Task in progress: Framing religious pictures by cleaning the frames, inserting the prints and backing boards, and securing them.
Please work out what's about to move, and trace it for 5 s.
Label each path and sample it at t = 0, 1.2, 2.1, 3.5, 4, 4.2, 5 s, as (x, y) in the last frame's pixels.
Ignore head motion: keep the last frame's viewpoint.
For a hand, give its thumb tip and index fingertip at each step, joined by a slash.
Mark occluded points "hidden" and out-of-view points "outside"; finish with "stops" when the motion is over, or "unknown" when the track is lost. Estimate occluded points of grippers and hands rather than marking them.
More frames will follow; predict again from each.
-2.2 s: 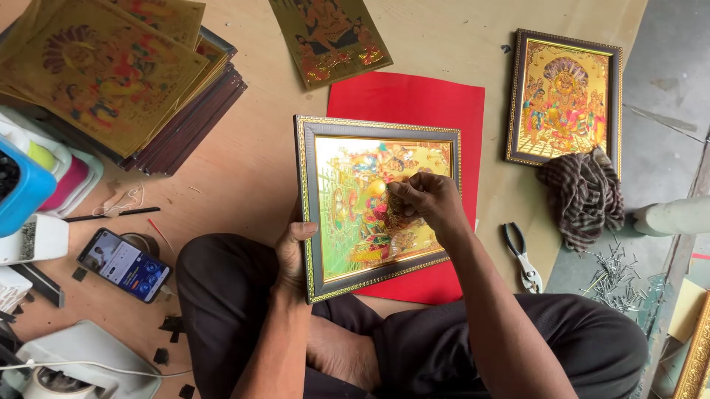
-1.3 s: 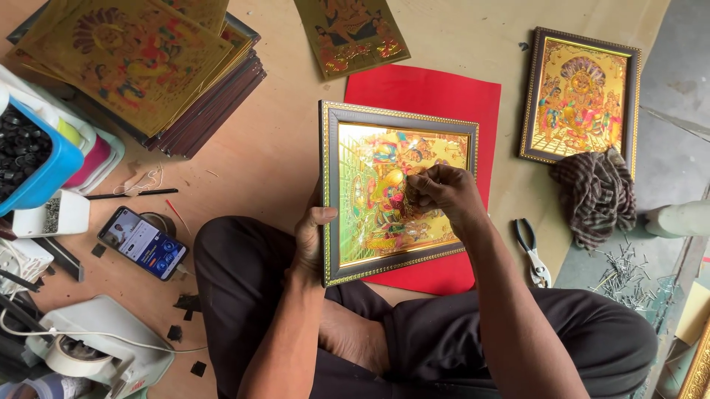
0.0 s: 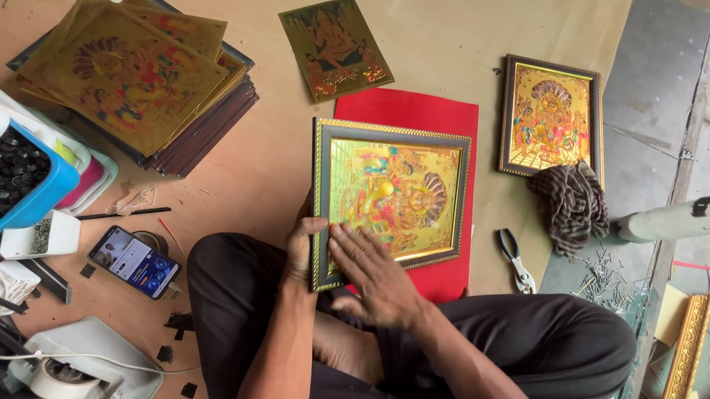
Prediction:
gold-edged framed deity picture: (390, 201) (388, 193) (398, 191) (368, 188) (365, 191) (377, 181) (393, 188)
checkered cleaning cloth: (569, 205) (569, 205) (539, 187) (328, 134) (434, 175) (431, 203) (373, 310)
left hand: (318, 221)/(345, 202) (318, 223)/(338, 184) (352, 212)/(363, 200) (322, 201)/(334, 176) (334, 205)/(340, 185) (341, 206)/(347, 184) (303, 214)/(333, 174)
right hand: (330, 306)/(333, 238) (457, 237)/(459, 249) (525, 185)/(560, 162) (340, 162)/(338, 127) (436, 193)/(449, 170) (426, 221)/(434, 198) (405, 313)/(398, 297)

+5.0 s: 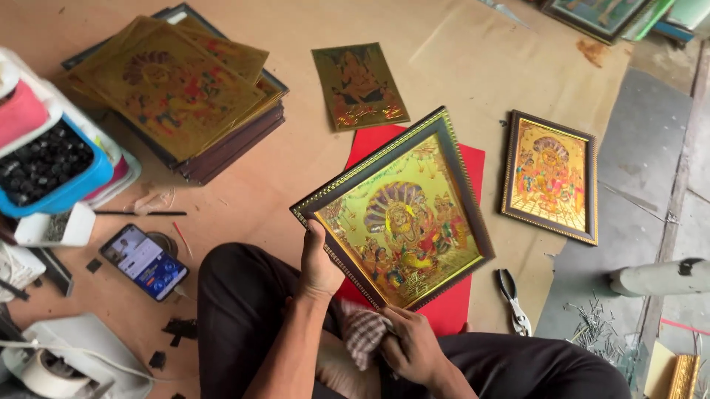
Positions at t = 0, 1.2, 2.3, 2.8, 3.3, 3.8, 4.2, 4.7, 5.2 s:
gold-edged framed deity picture: (396, 216) (477, 244) (400, 230) (400, 233) (397, 234) (376, 235) (419, 275) (398, 216) (452, 155)
checkered cleaning cloth: (362, 330) (422, 235) (448, 199) (447, 204) (468, 237) (475, 274) (586, 254) (505, 307) (409, 314)
left hand: (313, 226)/(341, 197) (414, 262)/(420, 259) (396, 204)/(394, 170) (406, 194)/(389, 188) (394, 194)/(381, 183) (358, 183)/(342, 165) (323, 238)/(334, 220) (322, 247)/(331, 239) (397, 219)/(395, 202)
right hand: (390, 341)/(384, 324) (419, 270)/(436, 223) (440, 216)/(461, 178) (445, 217)/(458, 195) (475, 237)/(474, 218) (521, 272)/(493, 255) (621, 263)/(600, 258) (538, 287)/(530, 267) (436, 295)/(421, 279)

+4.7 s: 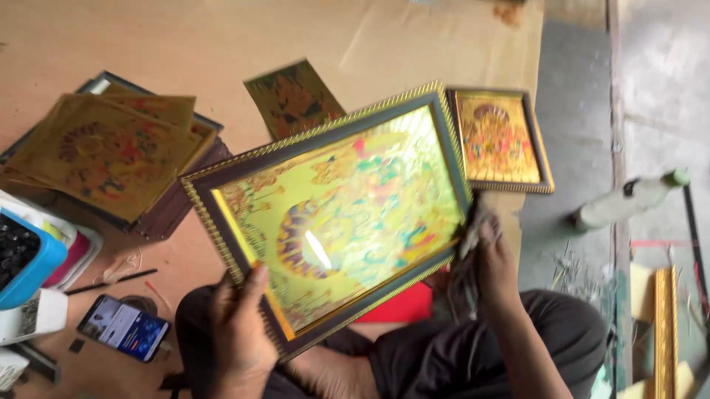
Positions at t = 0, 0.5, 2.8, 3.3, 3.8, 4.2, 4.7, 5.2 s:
gold-edged framed deity picture: (338, 211) (362, 138) (535, 119) stops
checkered cleaning cloth: (472, 255) (379, 297) (499, 264) stops
left hand: (258, 269)/(270, 258) (320, 219)/(318, 202) unknown
right hand: (488, 227)/(479, 212) (393, 270)/(380, 260) (478, 184)/(476, 185) (498, 212)/(499, 204) (499, 215)/(496, 199) (522, 287)/(516, 251) (485, 265)/(479, 252) (258, 139)/(266, 148)

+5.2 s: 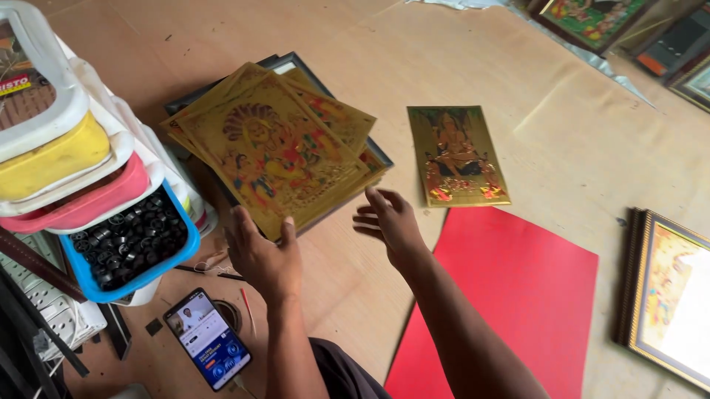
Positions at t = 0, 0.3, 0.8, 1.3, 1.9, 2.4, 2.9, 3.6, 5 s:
bunch of gold foil deity prints: (275, 150) (277, 145) (274, 149) (277, 148) (309, 154) (380, 241) (520, 289) (465, 256) (441, 226)
left hand: (290, 220)/(234, 208) (293, 219)/(248, 203) (293, 221)/(250, 200) (296, 223)/(252, 192) (304, 231)/(265, 194) (489, 308)/(488, 279) (437, 275)/(445, 267) (418, 263)/(408, 244) (378, 224)/(366, 212)
right hand: (372, 189)/(370, 197) (357, 172)/(361, 187) (367, 169)/(387, 168) (363, 163)/(368, 163) (360, 185)/(361, 177) (373, 257)/(370, 236) (541, 333)/(549, 306) (471, 287)/(473, 280) (418, 151)/(427, 147)

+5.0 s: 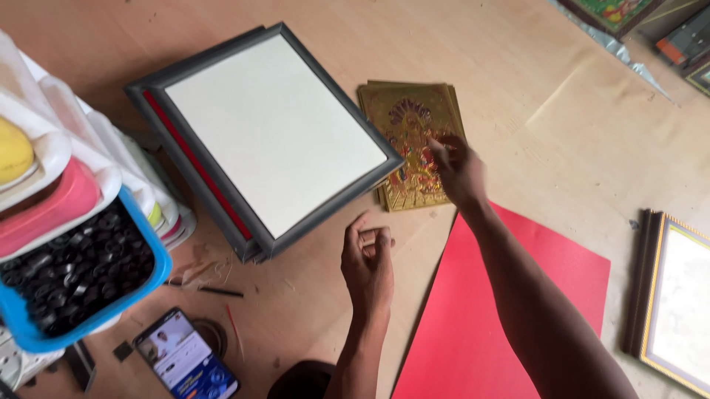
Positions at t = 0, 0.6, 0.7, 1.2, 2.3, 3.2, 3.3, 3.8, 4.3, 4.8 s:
checkered cleaning cloth: outside outside outside outside outside outside (489, 390) outside (485, 394) (498, 262)
dark picture frame with glass: (272, 135) (398, 180) (469, 221) (547, 389) outside outside outside outside (528, 398) (531, 386)
red and white backing board: (274, 135) (398, 175) (464, 212) (525, 351) (510, 215) (259, 222) stops
left hand: (384, 229)/(370, 212) (381, 230)/(374, 223) (396, 231)/(400, 227) (452, 328)/(432, 294) (391, 261)/(405, 234) outside/(393, 386) outside/(392, 386) outside (406, 388)/(405, 360) outside/(438, 345)
right hand: (434, 142)/(444, 138) (507, 208)/(495, 214) (564, 257)/(547, 260) outside outside outside outside outside outside/(431, 377) (460, 250)/(461, 221)

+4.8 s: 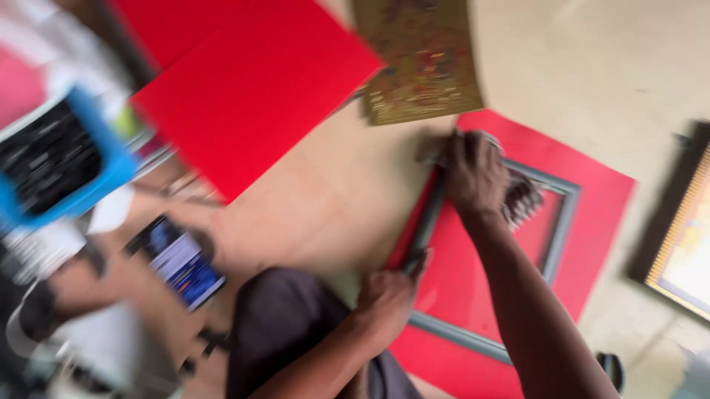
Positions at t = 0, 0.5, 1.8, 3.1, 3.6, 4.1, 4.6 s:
checkered cleaning cloth: (508, 186) (588, 234) (515, 249) (612, 394) (423, 299) (441, 228) (500, 215)
dark picture frame with glass: (488, 260) (484, 256) (482, 272) (477, 293) (480, 270) (470, 252) (467, 257)
left hand: (400, 291)/(425, 245) (398, 311)/(423, 247) (407, 314)/(411, 243) (395, 323)/(410, 261) (392, 291)/(410, 248) (382, 276)/(406, 253) (384, 281)/(402, 255)
right hand: (457, 159)/(460, 130) (557, 189)/(571, 185) (508, 262)/(543, 240) (573, 390)/(594, 380) (413, 311)/(419, 289) (443, 237)/(456, 198) (490, 228)/(517, 189)

